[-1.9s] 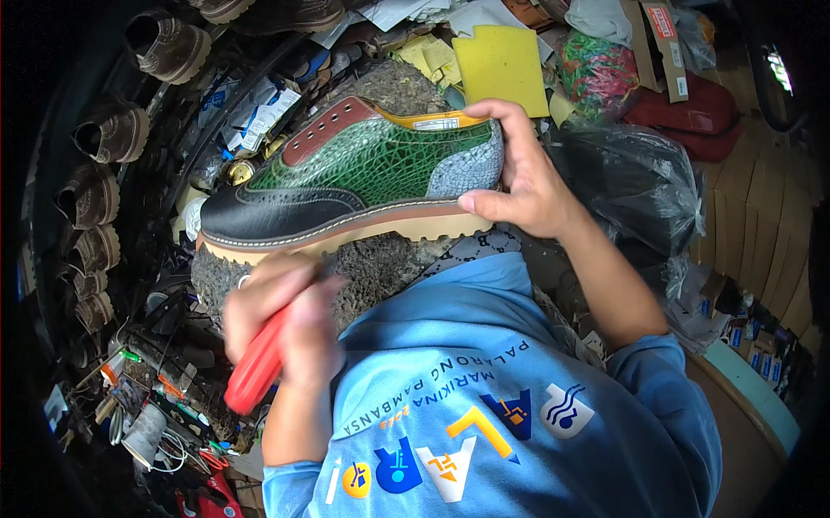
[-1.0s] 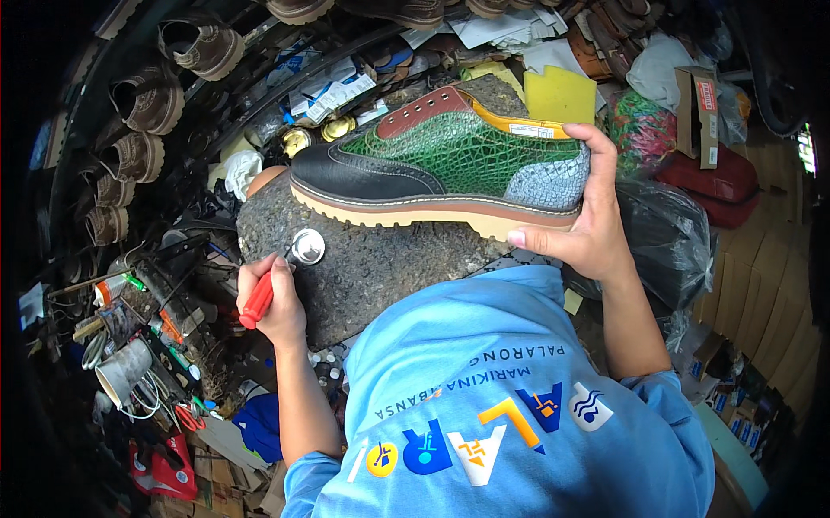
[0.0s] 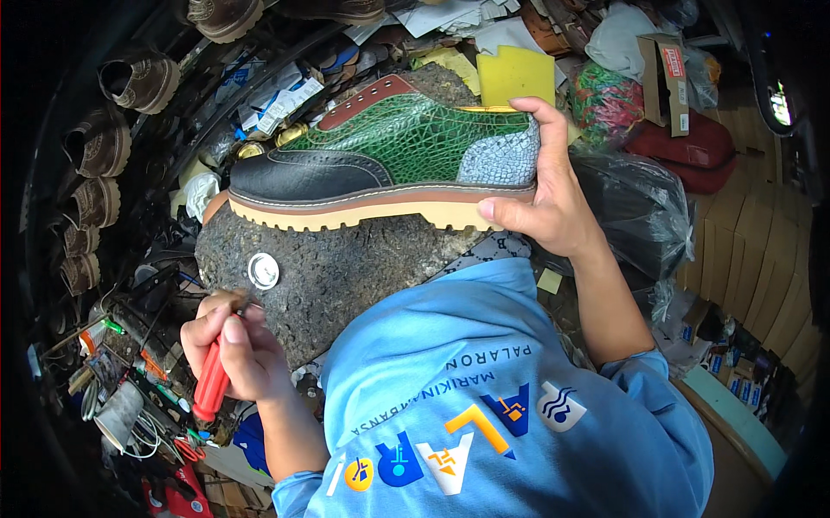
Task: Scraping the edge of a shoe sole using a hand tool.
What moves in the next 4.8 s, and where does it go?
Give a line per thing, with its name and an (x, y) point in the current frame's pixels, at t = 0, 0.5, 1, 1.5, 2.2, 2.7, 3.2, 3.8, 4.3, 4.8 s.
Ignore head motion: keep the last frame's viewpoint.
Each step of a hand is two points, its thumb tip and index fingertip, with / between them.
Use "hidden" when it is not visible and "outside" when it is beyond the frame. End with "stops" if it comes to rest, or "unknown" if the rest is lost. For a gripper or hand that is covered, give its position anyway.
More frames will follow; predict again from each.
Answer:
green, black and blue brogue shoe: (392, 158) (395, 155) (395, 155) (394, 156) (394, 164) (387, 169) (400, 129) (148, 59) hidden (399, 146)
red-handled screwdriver tool: (215, 373) (325, 269) (326, 264) (324, 262) (324, 261) (323, 287) (189, 427) (197, 447) (217, 416) (242, 305)
left hand: (230, 322)/(228, 309) (386, 229)/(380, 220) (385, 222)/(379, 225) (380, 221)/(375, 221) (387, 225)/(380, 224) (376, 249)/(365, 241) (185, 416)/(187, 401) (187, 425)/(194, 422) (207, 381)/(210, 380) (250, 281)/(252, 282)
right hand: (488, 204)/(516, 101) (473, 217)/(516, 103) (473, 214)/(515, 103) (475, 217)/(515, 105) (475, 226)/(515, 111) (478, 234)/(510, 117) (499, 244)/(592, 165) (445, 277)/(804, 178) unknown

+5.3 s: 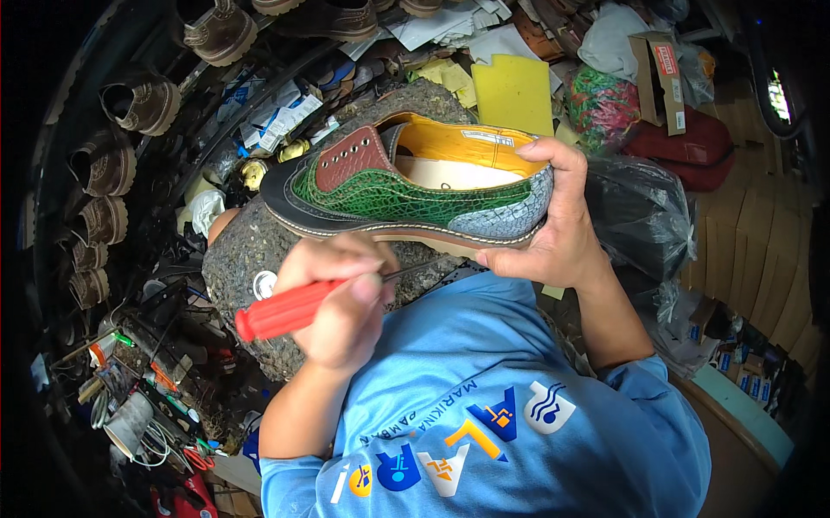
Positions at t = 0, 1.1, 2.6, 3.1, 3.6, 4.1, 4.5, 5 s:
red-handled screwdriver tool: (306, 304) (335, 290) (233, 425) (219, 433) (195, 391) (185, 394) (218, 389) (190, 362)
green, black and blue brogue shoe: hidden hidden hidden hidden (525, 205) (403, 226) (429, 236) (399, 222)
left hand: (358, 287)/(359, 271) (399, 262)/(388, 253) (227, 404)/(229, 404) (214, 404)/(215, 403) (197, 359)/(196, 356) (192, 355)/(192, 349) (214, 362)/(220, 359) (192, 331)/(198, 326)

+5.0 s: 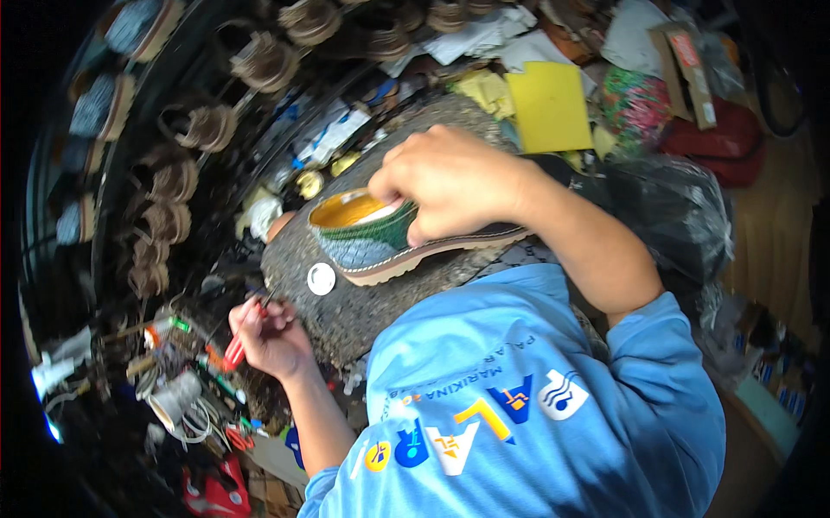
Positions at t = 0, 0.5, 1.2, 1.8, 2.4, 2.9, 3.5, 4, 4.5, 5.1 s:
red-handled screwdriver tool: (243, 341) (274, 336) (288, 320) (290, 302) (294, 298) (275, 295) (270, 293) (273, 289) (292, 291) (295, 292)
green, black and blue brogue shoe: (428, 223) (393, 196) (397, 192) (398, 191) (399, 191) (399, 189) (392, 181) stops
left hand: (247, 314)/(253, 311) (285, 306)/(286, 310) (296, 290)/(298, 294) (320, 264)/(314, 262) (320, 258)/(315, 261) (294, 259)/(297, 263) (287, 255)/(293, 261) (293, 254)/(296, 257) (319, 250)/(313, 251) (321, 247)/(317, 250)
right hand: (420, 229)/(404, 202) (386, 211)/(344, 181) (403, 218)/(335, 164) (395, 218)/(332, 158) (394, 219)/(327, 158) (389, 216)/(368, 194) (397, 224)/(373, 215) (395, 220)/(372, 209) (397, 225)/(370, 213) (396, 227)/(368, 214)

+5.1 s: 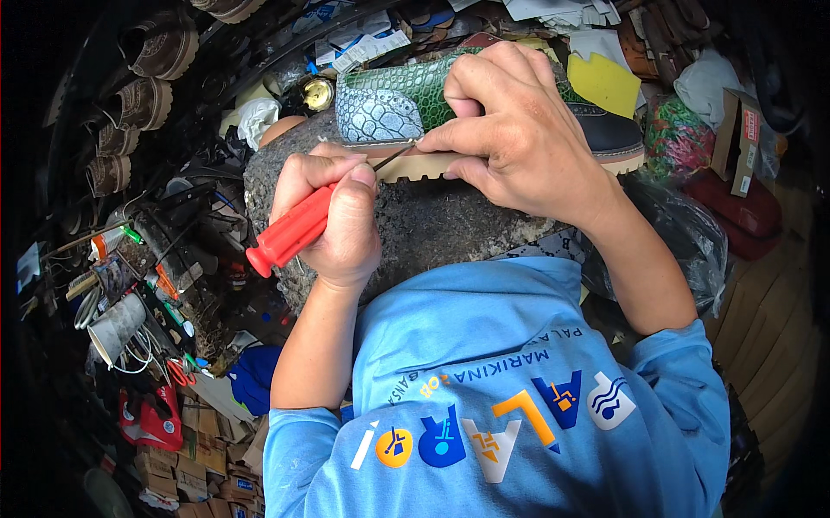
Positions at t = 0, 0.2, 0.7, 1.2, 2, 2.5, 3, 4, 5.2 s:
red-handled screwdriver tool: (303, 223) (296, 220) (293, 216) (275, 217) (333, 121) (338, 112) (341, 110) (334, 114) (343, 107)
left hand: (359, 169)/(350, 170) (352, 170)/(345, 172) (348, 169)/(342, 172) (319, 168)/(322, 175) (400, 148)/(381, 154) (404, 141)/(387, 147) (406, 142)/(387, 150) (402, 146)/(382, 154) (410, 141)/(384, 153)

